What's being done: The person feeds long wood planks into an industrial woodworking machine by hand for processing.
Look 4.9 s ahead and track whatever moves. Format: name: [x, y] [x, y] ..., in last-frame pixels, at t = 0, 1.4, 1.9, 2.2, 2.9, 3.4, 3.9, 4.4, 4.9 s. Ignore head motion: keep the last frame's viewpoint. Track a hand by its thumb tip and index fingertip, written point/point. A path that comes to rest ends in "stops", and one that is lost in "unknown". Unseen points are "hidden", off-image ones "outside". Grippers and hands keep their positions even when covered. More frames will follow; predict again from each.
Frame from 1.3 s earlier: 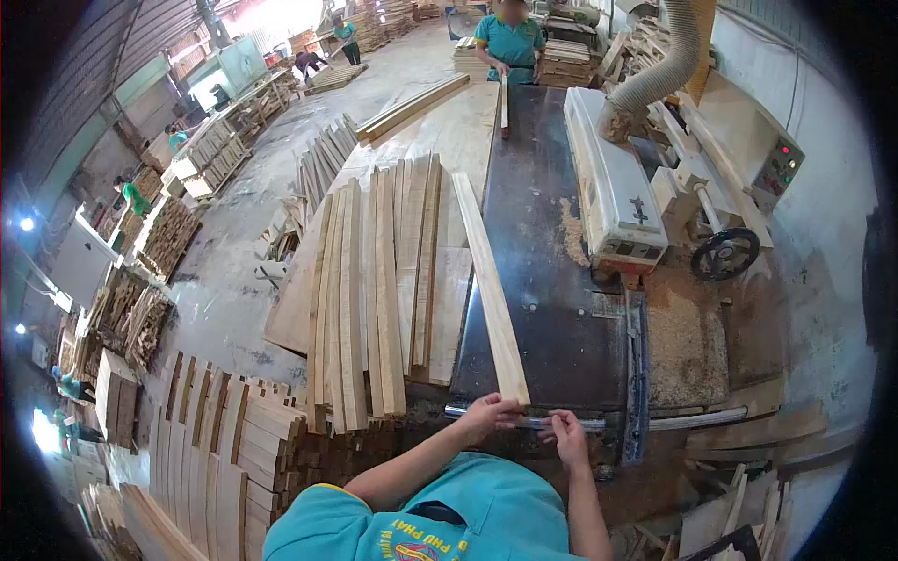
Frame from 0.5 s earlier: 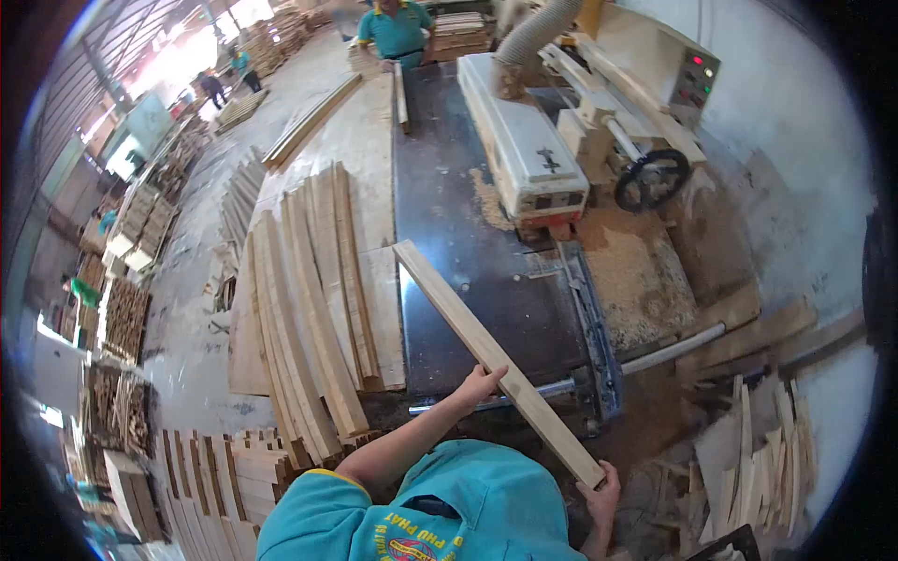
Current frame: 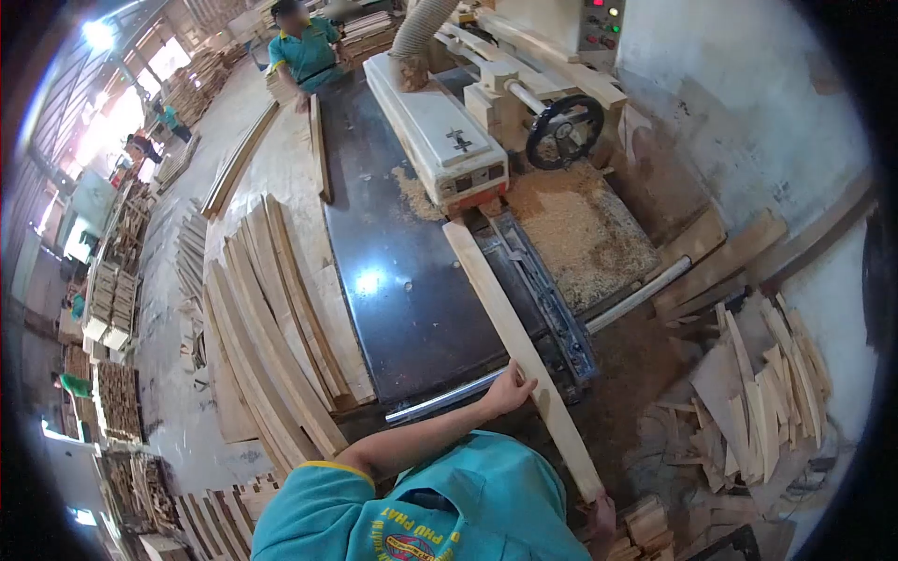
long wood plank: [522, 351] [511, 294] [501, 262] stops
long wood plank: [319, 147] [319, 147] [319, 147] [296, 169] [299, 216] [406, 307] [523, 353] [549, 333] [524, 289]
left hand: [536, 381]/[518, 368] [511, 275]/[479, 247] [360, 244]/[383, 238] [324, 241]/[338, 227] [422, 319]/[432, 324] [474, 371]/[463, 364] [530, 391]/[515, 357] [555, 370]/[540, 341] [533, 311]/[498, 285]
right hand: [603, 489]/[593, 491] [570, 394]/[557, 403] [569, 428]/[555, 436] [569, 442]/[557, 445] [492, 373]/[490, 372] [536, 413]/[537, 403] [598, 481]/[599, 483] [609, 473]/[611, 472] [585, 429]/[588, 423]

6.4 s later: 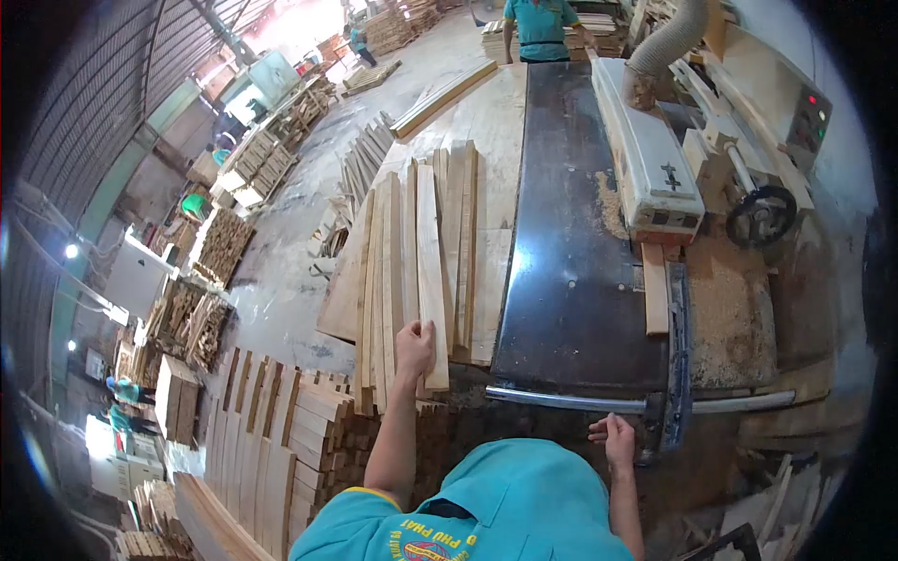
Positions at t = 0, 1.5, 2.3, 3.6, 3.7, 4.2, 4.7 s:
long wood plank: [431, 273] [685, 397] [734, 359] [663, 261] stops
long wood plank: hidden hidden hidden [458, 248] [458, 248] [450, 246] [531, 262]
left hand: [432, 322]/[430, 329] [634, 422]/[636, 393] [659, 399]/[652, 365] [568, 314]/[562, 298] [525, 311]/[515, 294] [459, 307]/[444, 287] [500, 337]/[506, 327]
right hand: [613, 413]/[600, 424] [627, 540]/[629, 531] [625, 525]/[635, 516] [638, 408]/[619, 417] [632, 414]/[613, 423] [623, 418]/[608, 427] [619, 424]/[606, 433]

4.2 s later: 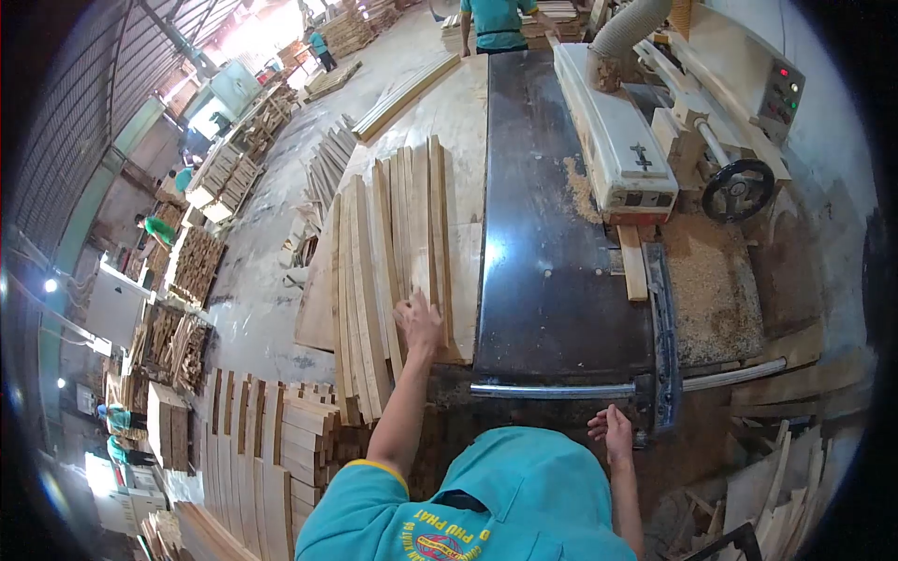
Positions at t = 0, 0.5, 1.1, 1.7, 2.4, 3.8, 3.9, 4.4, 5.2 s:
long wood plank: [420, 245] [503, 255] [575, 276] [626, 350] [679, 370] [649, 294] stops
long wood plank: [439, 238] [439, 238] [439, 238] [439, 238] [439, 238] [439, 238] [439, 238] [461, 244] [505, 308]
left hand: [435, 307]/[418, 288] [479, 335]/[485, 324] [565, 359]/[575, 357] [609, 375]/[600, 347] [644, 409]/[644, 371] [587, 318]/[574, 288] [547, 315]/[531, 290] [476, 317]/[467, 306] [534, 371]/[533, 367]
right hand: [614, 404]/[599, 414] [610, 411]/[598, 420] [587, 415]/[592, 401] [630, 510]/[633, 500] [628, 538]/[634, 530] [646, 405]/[622, 414] [645, 410]/[621, 419] [626, 410]/[607, 419] [579, 409]/[579, 399]

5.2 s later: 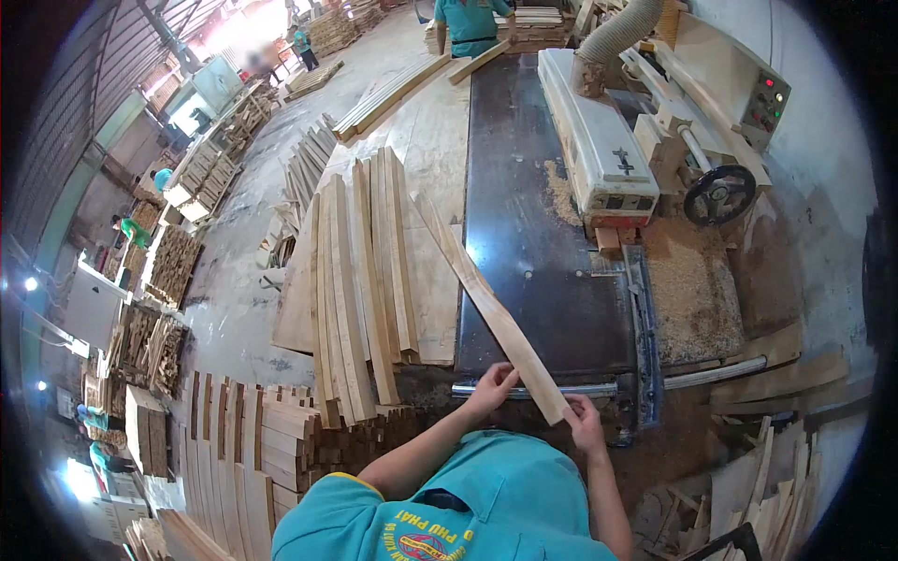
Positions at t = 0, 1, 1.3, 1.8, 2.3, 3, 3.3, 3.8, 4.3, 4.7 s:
long wood plank: [488, 309] [639, 382] [654, 370] [660, 319] [654, 298] [619, 248] stops
long wood plank: [368, 280] hidden hidden hidden hidden [370, 268] [374, 274] [460, 285] [551, 283] [568, 288]
left hand: [517, 372]/[515, 367] [618, 412]/[617, 383] [628, 397]/[619, 362] [629, 328]/[616, 305] [622, 279]/[605, 260] [404, 320]/[375, 306] [383, 325]/[360, 311] [456, 324]/[445, 310] [558, 362]/[548, 326] [559, 353]/[549, 339]
right hand: [563, 409]/[562, 399] [612, 536]/[612, 528] [621, 525]/[623, 516] [622, 467]/[630, 458] [632, 408]/[604, 424] [613, 412]/[594, 425] [612, 408]/[595, 420] [583, 405]/[575, 412] [561, 415]/[558, 405] [594, 405]/[568, 406]

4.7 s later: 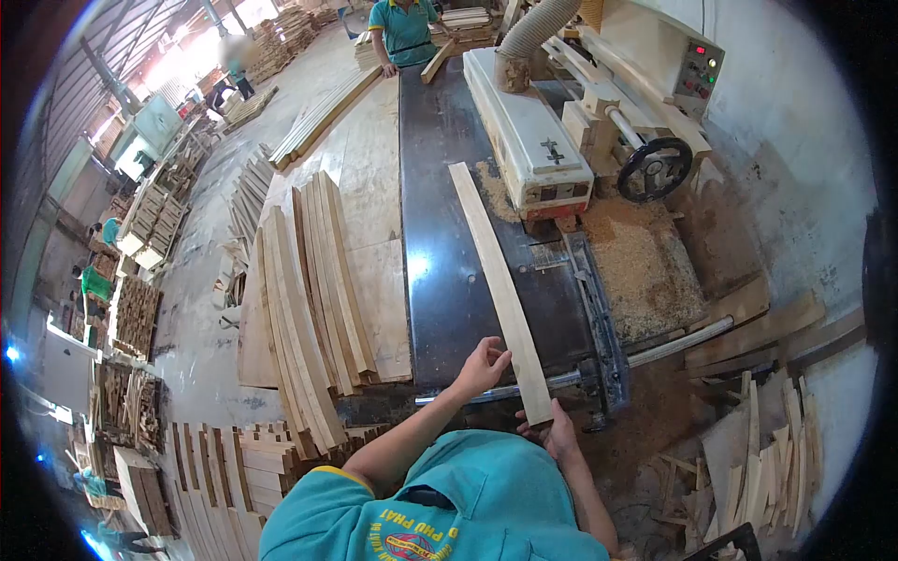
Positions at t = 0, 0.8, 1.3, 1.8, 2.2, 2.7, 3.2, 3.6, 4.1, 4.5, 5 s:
long wood plank: [501, 290] [578, 331] [645, 350] [664, 322] [653, 276] [638, 258] [505, 256] stops
long wood plank: [344, 273] [344, 273] [344, 273] [344, 273] [344, 273] [344, 273] [344, 273] [344, 271] [360, 273] [388, 273] [455, 288]
left hand: [510, 352]/[499, 339] [534, 366]/[519, 357] [583, 393]/[581, 366] [590, 376]/[574, 342] [583, 330]/[558, 303] [568, 281]/[551, 269] [419, 308]/[406, 300] [375, 340]/[350, 323] [398, 342]/[371, 325] [428, 368]/[402, 346] [484, 379]/[469, 358]
right hand: [556, 397]/[530, 402] [593, 474]/[599, 461] [602, 511]/[609, 500] [607, 497]/[613, 485] [601, 459]/[607, 451] [598, 409]/[579, 420] [591, 425]/[575, 436] [585, 419]/[572, 429] [582, 418]/[570, 426] [549, 417]/[544, 419] [512, 404]/[512, 388]

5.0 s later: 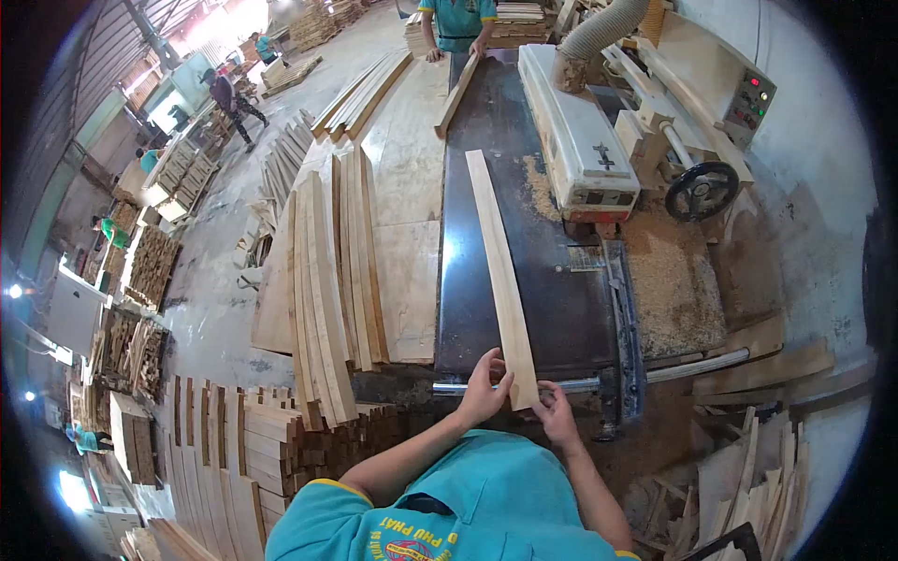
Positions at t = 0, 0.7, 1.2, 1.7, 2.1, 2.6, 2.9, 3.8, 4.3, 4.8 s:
long wood plank: [500, 276] [592, 363] [645, 372] [654, 338] [660, 294] [666, 281] [624, 250] [624, 250] [624, 250] hidden
long wood plank: hidden hidden hidden hidden hidden hidden hidden [349, 287] [480, 285] [540, 293]
left hand: [511, 373]/[499, 349] [576, 396]/[575, 375] [606, 406]/[613, 377] [612, 370]/[597, 341] [607, 325]/[590, 296] [604, 290]/[588, 262] [541, 307]/[533, 290] [349, 317]/[358, 326] [474, 315]/[483, 322] [546, 331]/[544, 335]
right hand: [533, 402]/[535, 386] [608, 510]/[607, 501] [609, 524]/[608, 515] [606, 497]/[612, 487] [610, 456]/[613, 448] [617, 411]/[595, 421] [599, 421]/[582, 430] [583, 413]/[574, 424] [544, 419]/[536, 409] [590, 418]/[589, 412]

